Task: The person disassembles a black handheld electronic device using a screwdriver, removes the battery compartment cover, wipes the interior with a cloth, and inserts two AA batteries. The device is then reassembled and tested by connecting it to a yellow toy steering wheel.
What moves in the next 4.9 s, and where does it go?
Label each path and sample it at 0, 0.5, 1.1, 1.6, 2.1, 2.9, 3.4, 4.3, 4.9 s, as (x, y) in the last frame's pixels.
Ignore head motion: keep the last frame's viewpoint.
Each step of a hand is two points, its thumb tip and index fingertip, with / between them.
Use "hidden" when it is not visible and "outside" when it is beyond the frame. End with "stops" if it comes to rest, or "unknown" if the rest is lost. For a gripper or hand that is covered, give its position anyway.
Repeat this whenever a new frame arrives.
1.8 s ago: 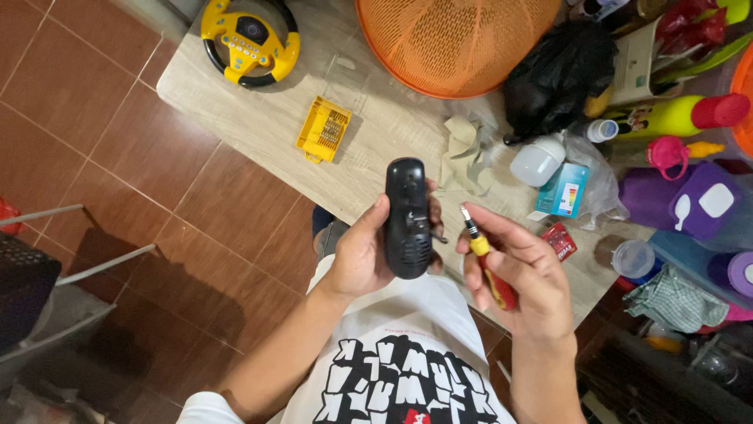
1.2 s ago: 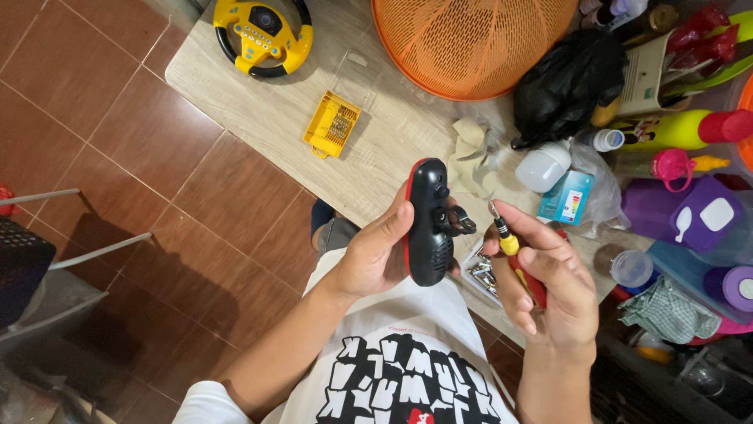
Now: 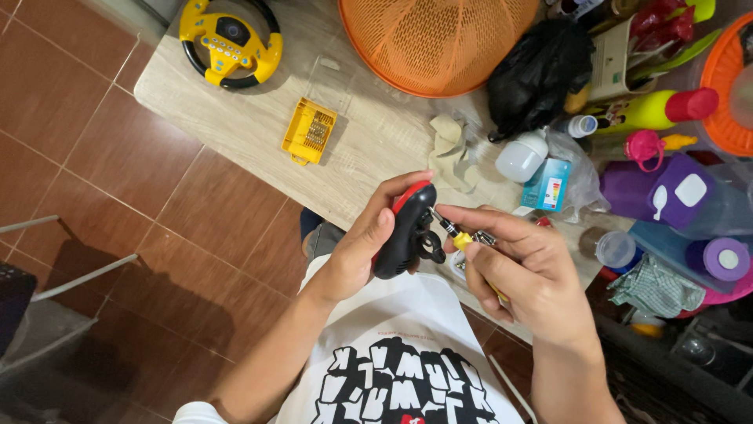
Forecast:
black handheld device body with wired button: (406, 231) (404, 219) (399, 218) (398, 220) (400, 220) (399, 221) (412, 227) (472, 288) (398, 254)
red device cover: (407, 197) (404, 201) (398, 195) (392, 189) (394, 188) (392, 187) (405, 193) (476, 272) (412, 243)
red and yellow screwdriver: (465, 243) (458, 237) (460, 229) (462, 223) (464, 224) (461, 219) (471, 222) (508, 307) (415, 275)
left hand: (382, 208)/(425, 177) (405, 213)/(421, 178) (398, 204)/(413, 173) (385, 202)/(404, 169) (386, 202)/(410, 173) (384, 197)/(407, 170) (401, 201)/(421, 177) (486, 282)/(494, 259) (426, 250)/(426, 233)
right hand: (473, 244)/(443, 213) (467, 241)/(443, 208) (448, 230)/(429, 207) (444, 227)/(456, 205) (441, 229)/(464, 191) (443, 227)/(462, 191) (464, 211)/(467, 196) (523, 307)/(520, 296) (434, 278)/(438, 268)

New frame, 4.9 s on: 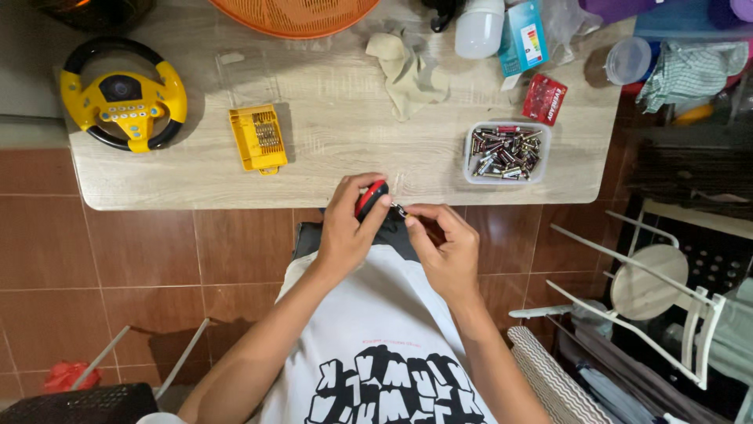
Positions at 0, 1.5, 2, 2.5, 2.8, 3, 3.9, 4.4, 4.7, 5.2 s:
black handheld device body with wired button: (375, 204) (368, 136) (365, 130) (347, 139) stops
red and yellow screwdriver: (404, 214) (412, 152) stops
left hand: (386, 196)/(378, 177) (378, 97)/(370, 94) (343, 122)/(338, 111) (273, 144)/(264, 129) (197, 146)/(184, 129) (138, 142)/(114, 124) (423, 189)/(429, 171) (450, 190)/(453, 175) (450, 187)/(451, 173) (443, 186)/(446, 172)
right hand: (409, 219)/(409, 207) (500, 109)/(504, 107) (494, 109)/(497, 108) (413, 108)/(414, 98) (312, 106)/(308, 100) (293, 105)/(291, 101) (484, 190)/(489, 189) (463, 181)/(467, 178) (454, 173)/(459, 169) (460, 178)/(460, 175)

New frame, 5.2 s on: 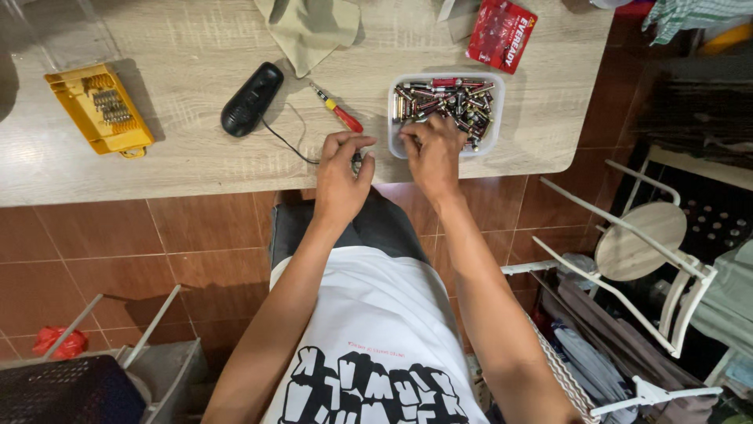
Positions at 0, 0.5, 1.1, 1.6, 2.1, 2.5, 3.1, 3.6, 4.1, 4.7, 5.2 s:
black handheld device body with wired button: (252, 99) (252, 99) (252, 99) (252, 99) (252, 99) (252, 99) (259, 81) (249, 99) (153, 142) (150, 151) (151, 150)
red device cover: hidden hidden hidden hidden hidden hidden hidden hidden (15, 119) (11, 140) (9, 138)
red and yellow screwdriver: (338, 110) (338, 110) (338, 110) (338, 110) (338, 110) (338, 110) (340, 94) (298, 122) (186, 155) (176, 163) (173, 164)
left hand: (371, 155)/(372, 137) (343, 154)/(344, 139) (292, 152)/(298, 140) (134, 163)/(120, 139) outside outside/(12, 121) (254, 121)/(205, 61) (236, 108)/(190, 80) (89, 153)/outside (88, 169)/outside (91, 171)/outside
right hand: (403, 137)/(404, 133) (417, 135)/(409, 129) (391, 127)/(385, 118) (234, 138)/(220, 113) (122, 145)/(107, 121) (174, 136)/(163, 118) (332, 104)/(326, 83) (276, 132)/(250, 99) (133, 178)/(114, 139) (125, 190)/(103, 151) (121, 193)/(99, 153)

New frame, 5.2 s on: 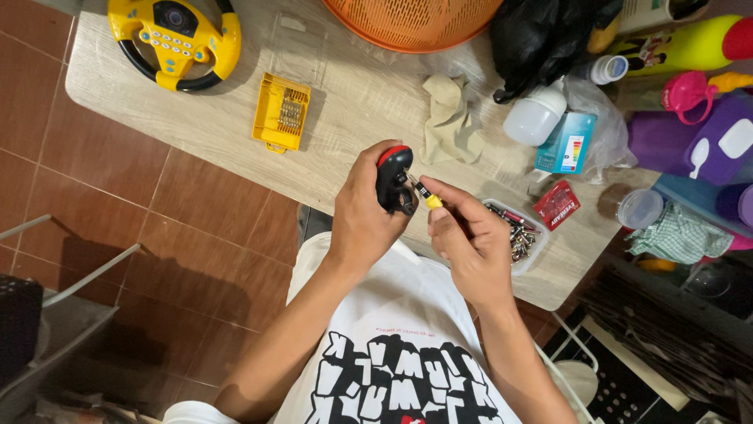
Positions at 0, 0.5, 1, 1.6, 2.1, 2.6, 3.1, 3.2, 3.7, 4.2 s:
black handheld device body with wired button: (394, 180) (395, 181) (394, 180) (394, 180) (393, 181) (387, 176) (398, 180) (399, 180) (353, 187) (331, 180)
red and yellow screwdriver: (434, 203) (436, 202) (434, 201) (435, 200) (442, 204) (441, 202) (441, 175) (441, 172) (454, 177) (462, 178)
left hand: (409, 188)/(392, 144) (405, 191)/(392, 142) (404, 190)/(390, 143) (400, 194)/(390, 144) (401, 202)/(390, 146) (402, 184)/(383, 140) (411, 200)/(394, 142) (407, 201)/(394, 143) (370, 190)/(355, 140) (343, 186)/(326, 133)
right hand: (438, 213)/(428, 184) (440, 212)/(429, 184) (443, 207)/(427, 183) (442, 207)/(429, 181) (431, 204)/(437, 178) (423, 200)/(431, 185) (415, 171)/(417, 170) (413, 169)/(416, 169) (442, 177)/(442, 175) (452, 180)/(454, 170)

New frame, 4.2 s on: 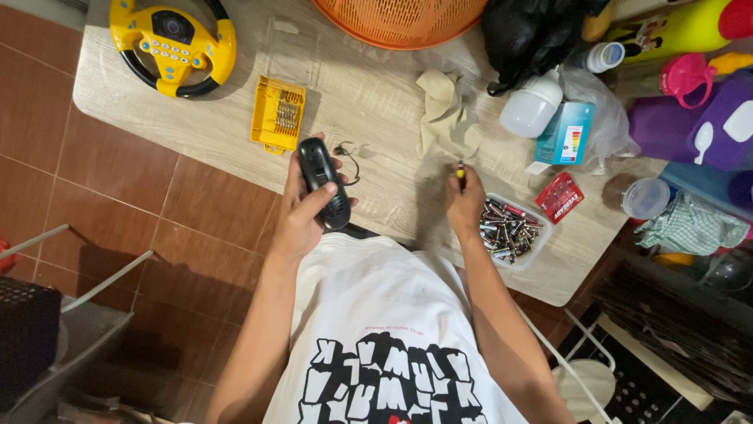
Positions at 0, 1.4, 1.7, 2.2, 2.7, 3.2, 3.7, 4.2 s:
black handheld device body with wired button: (324, 183) (290, 219) (168, 213) (131, 206) (167, 216) (214, 203) (261, 190) (304, 203)
red device cover: hidden (345, 181) (308, 175) (293, 179) (314, 191) (332, 182) (347, 164) (334, 180)
left hand: (334, 188)/(316, 136) (327, 208)/(353, 134) (291, 218)/(313, 127) (269, 219)/(298, 136) (288, 234)/(309, 146) (304, 230)/(309, 130) (326, 217)/(327, 102) (327, 218)/(330, 146)
right hand: (451, 179)/(453, 169) (380, 193)/(396, 173) (315, 216)/(359, 148) (310, 197)/(341, 149) (339, 218)/(382, 155) (362, 202)/(396, 146) (392, 169)/(415, 124) (413, 211)/(457, 156)

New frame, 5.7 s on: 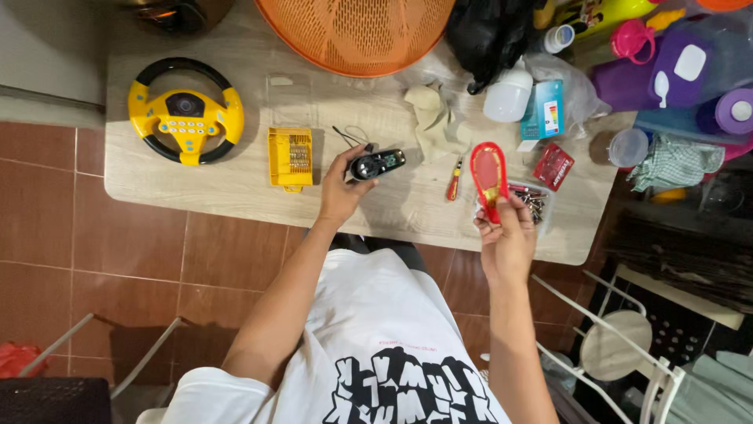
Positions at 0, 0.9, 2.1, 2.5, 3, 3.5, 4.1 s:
black handheld device body with wired button: (376, 165) (426, 182) stops
red device cover: (489, 181) (438, 189) (426, 183) (454, 194) (444, 197) (473, 226) (469, 215)
beige cloth: (437, 119) (437, 119) (448, 196) (470, 215) (519, 196) (509, 183) (509, 177)
left hand: (377, 184)/(363, 146) (389, 191)/(387, 172) (415, 193)/(436, 155) (430, 193)/(452, 146) (409, 185)/(453, 158) (460, 199)/(473, 205) (452, 194)/(474, 191)
right hand: (505, 201)/(508, 197) (458, 200)/(455, 194) (441, 219)/(445, 192) (474, 231)/(472, 214) (522, 191)/(521, 166) (487, 185)/(484, 177) (462, 199)/(481, 149)

